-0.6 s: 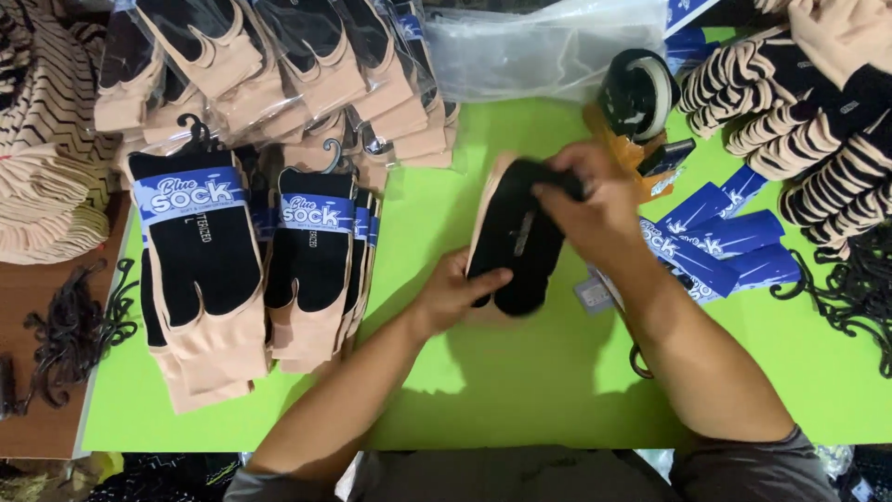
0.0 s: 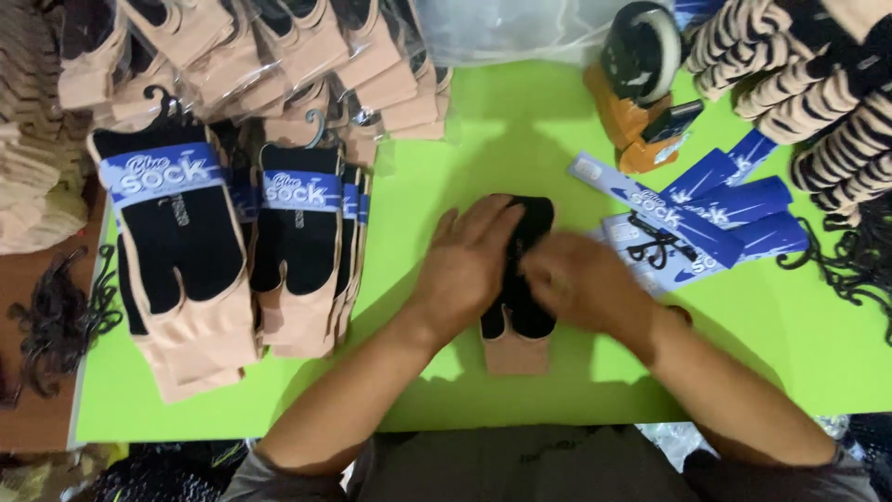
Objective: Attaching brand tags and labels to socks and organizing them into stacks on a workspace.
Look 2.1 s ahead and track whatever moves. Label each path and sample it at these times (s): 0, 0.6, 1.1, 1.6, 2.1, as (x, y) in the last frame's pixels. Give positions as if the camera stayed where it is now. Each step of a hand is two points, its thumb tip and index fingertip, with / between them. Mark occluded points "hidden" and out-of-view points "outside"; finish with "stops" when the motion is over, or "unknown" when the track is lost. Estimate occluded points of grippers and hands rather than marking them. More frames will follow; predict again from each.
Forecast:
black and beige split-toe sock pair: (517, 286) (505, 309) (505, 309) (505, 309) (510, 319)
black plastic hanger hook: hidden hidden (835, 237) (571, 206) (553, 182)
left hand: (511, 246)/(512, 220) (531, 289)/(542, 242) (491, 223)/(466, 195) (567, 220)/(557, 247) (528, 242)/(504, 231)
right hand: (526, 280)/(524, 270) (819, 233)/(824, 243) (840, 211)/(842, 211) (569, 214)/(564, 218) (558, 188)/(549, 181)

